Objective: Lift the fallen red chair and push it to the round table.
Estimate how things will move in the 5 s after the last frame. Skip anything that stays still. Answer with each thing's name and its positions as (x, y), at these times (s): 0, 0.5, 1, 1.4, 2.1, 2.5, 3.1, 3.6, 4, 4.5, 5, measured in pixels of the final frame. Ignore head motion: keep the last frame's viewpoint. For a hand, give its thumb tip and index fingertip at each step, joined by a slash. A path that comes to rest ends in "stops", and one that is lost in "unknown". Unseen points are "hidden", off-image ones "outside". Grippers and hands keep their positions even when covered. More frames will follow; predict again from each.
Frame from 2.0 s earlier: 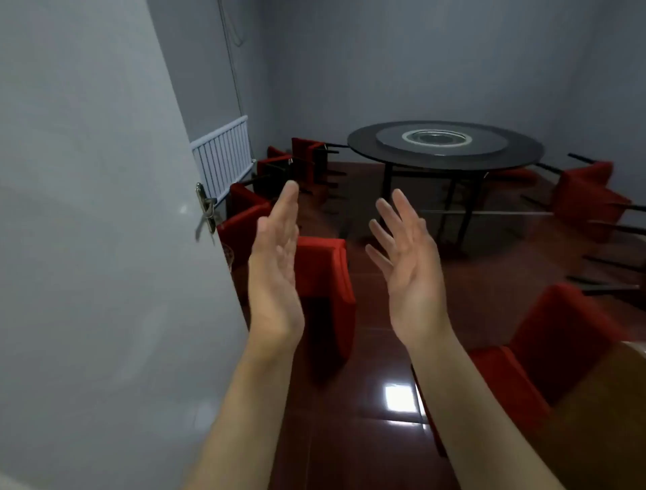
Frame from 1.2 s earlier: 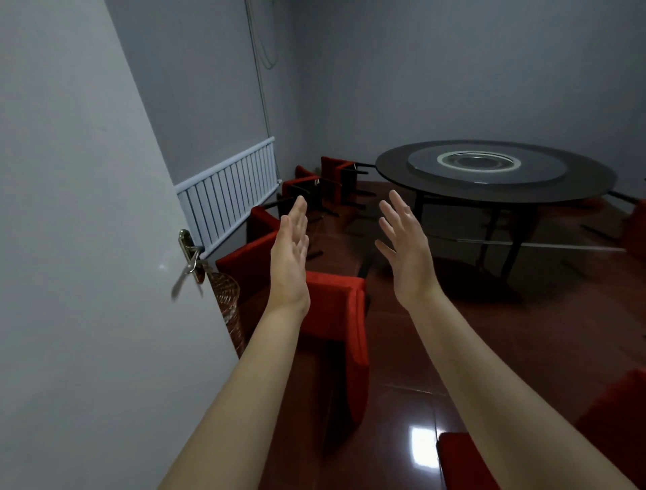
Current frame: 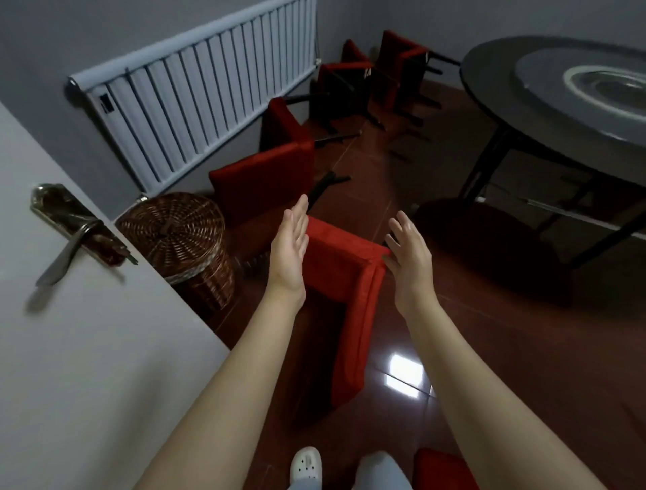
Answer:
red chair with black legs: (351, 288) (351, 288) (351, 288) (351, 288) (351, 288) (365, 276) (353, 254) (346, 230) (348, 222) (354, 229) (364, 229)
left hand: (288, 210)/(306, 198) (324, 240)/(317, 233) (347, 319)/(320, 306) (370, 354)/(331, 335) (363, 372)/(335, 350) (362, 368)/(338, 352) (357, 332)/(336, 315) (362, 265)/(345, 251) (373, 228)/(355, 203) (391, 240)/(361, 201) (414, 217)/(394, 188)
right hand: (402, 222)/(398, 210) (372, 240)/(370, 229) (369, 324)/(361, 296) (372, 353)/(351, 322) (372, 345)/(344, 329) (371, 348)/(349, 332) (357, 304)/(339, 292) (365, 260)/(351, 233) (368, 238)/(356, 216) (408, 211)/(397, 189) (437, 196)/(422, 138)

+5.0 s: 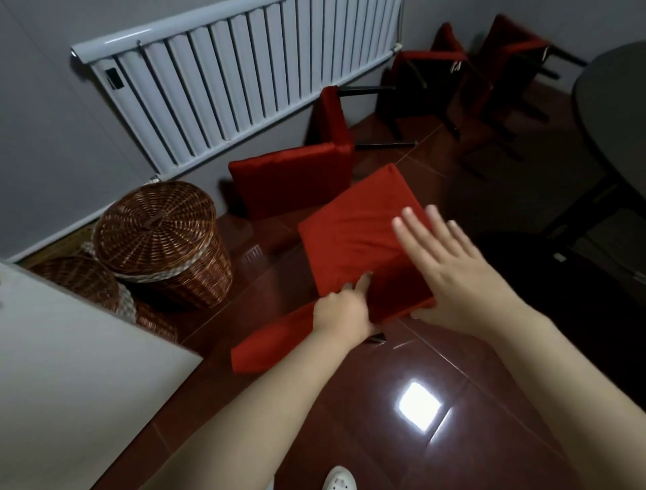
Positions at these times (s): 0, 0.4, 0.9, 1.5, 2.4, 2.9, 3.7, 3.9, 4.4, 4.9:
red chair with black legs: (368, 273) (382, 263) (395, 264) (413, 259) (445, 266) (470, 278) (528, 325) (532, 324) (525, 327) (564, 301)
left hand: (381, 318)/(368, 265) (412, 315)/(374, 261) (364, 325)/(364, 281) (377, 320)/(382, 272) (378, 313)/(401, 269) (385, 294)/(417, 258) (469, 321)/(515, 300) (466, 320)/(510, 300) (478, 316)/(533, 305) (541, 256)/(593, 253)
right hand: (413, 309)/(399, 218) (439, 284)/(418, 257) (461, 312)/(415, 242) (441, 304)/(426, 262) (464, 316)/(463, 272) (461, 329)/(484, 281) (530, 408)/(574, 366) (525, 404)/(569, 365) (540, 377)/(571, 338) (625, 326)/outside

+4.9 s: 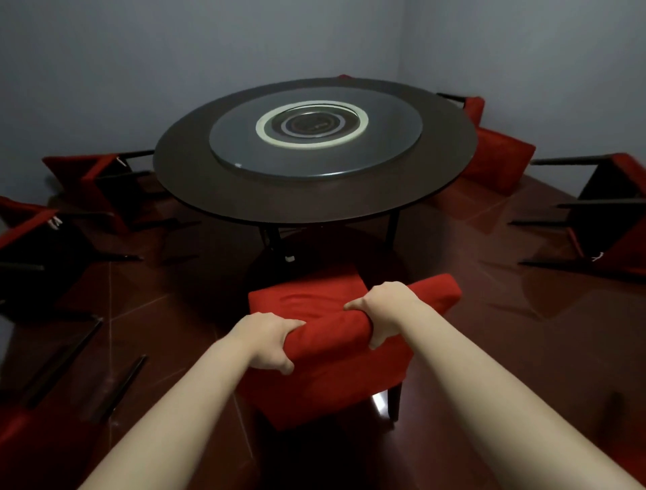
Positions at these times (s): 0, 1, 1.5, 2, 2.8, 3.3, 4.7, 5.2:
red chair with black legs: (333, 343) (295, 243) (295, 220) (288, 207) (277, 195) (281, 191) (298, 228) (285, 240)
left hand: (293, 367)/(307, 317) (257, 229)/(251, 196) (258, 203)/(254, 174) (258, 186)/(258, 162) (252, 174)/(249, 155) (254, 172)/(251, 154) (274, 216)/(274, 194) (258, 237)/(259, 213)
right hand: (370, 344)/(340, 300) (306, 218)/(305, 190) (303, 200)/(314, 177) (297, 184)/(313, 165) (284, 168)/(296, 154) (286, 166)/(298, 153) (315, 214)/(326, 193) (299, 233)/(310, 211)

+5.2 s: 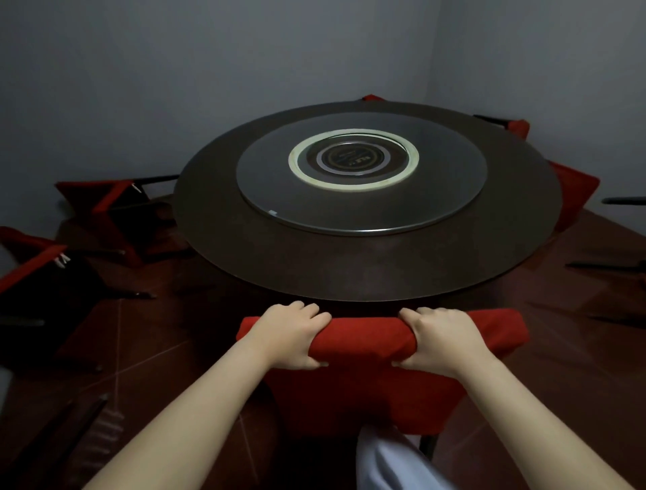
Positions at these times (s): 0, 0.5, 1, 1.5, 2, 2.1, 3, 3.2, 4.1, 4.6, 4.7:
red chair with black legs: (368, 369) (389, 368) (377, 376) (400, 367) (412, 361) (413, 363) (407, 375) (404, 380) (395, 387) (376, 401) (376, 404)
left hand: (328, 363)/(324, 319) (367, 354)/(357, 311) (344, 413)/(339, 366) (387, 385)/(378, 338) (392, 413)/(378, 369) (392, 413)/(377, 370) (372, 419)/(362, 371) (370, 437)/(363, 385) (356, 443)/(348, 391) (374, 441)/(344, 399) (375, 423)/(344, 399)
right hand: (391, 364)/(400, 319) (424, 352)/(425, 305) (415, 388)/(418, 340) (444, 372)/(436, 320) (454, 372)/(444, 323) (455, 373)/(444, 323) (449, 421)/(439, 365) (447, 422)/(441, 375) (421, 437)/(430, 389) (419, 439)/(419, 369) (421, 434)/(424, 367)

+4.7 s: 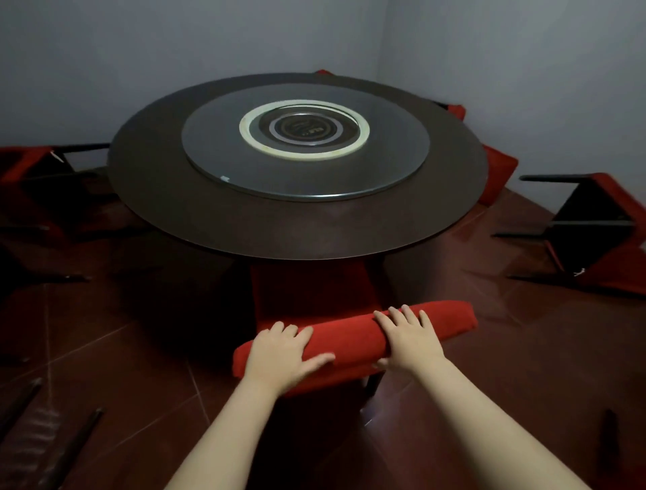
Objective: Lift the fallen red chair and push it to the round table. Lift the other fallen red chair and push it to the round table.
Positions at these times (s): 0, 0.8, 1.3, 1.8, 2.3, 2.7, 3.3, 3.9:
red chair with black legs: (333, 338) (335, 319) (335, 319) (335, 319) (335, 319) (335, 319) hidden hidden
left hand: (332, 350)/(304, 339) (459, 258)/(479, 231) outside outside outside outside outside outside
right hand: (372, 359)/(374, 305) (633, 296)/(556, 260) outside unknown

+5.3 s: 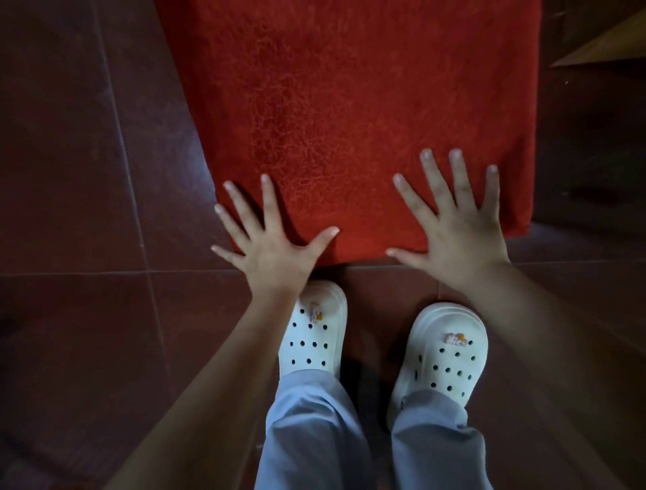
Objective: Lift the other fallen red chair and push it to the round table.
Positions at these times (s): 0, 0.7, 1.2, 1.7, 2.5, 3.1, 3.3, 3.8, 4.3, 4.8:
red chair with black legs: (363, 91) (355, 105) outside hidden hidden hidden hidden hidden hidden hidden
left hand: (342, 227)/(262, 177) (270, 199)/(245, 207) (128, 144)/(160, 210) unknown
right hand: (394, 253)/(401, 173) (457, 176)/(525, 158) (491, 158)/outside unknown

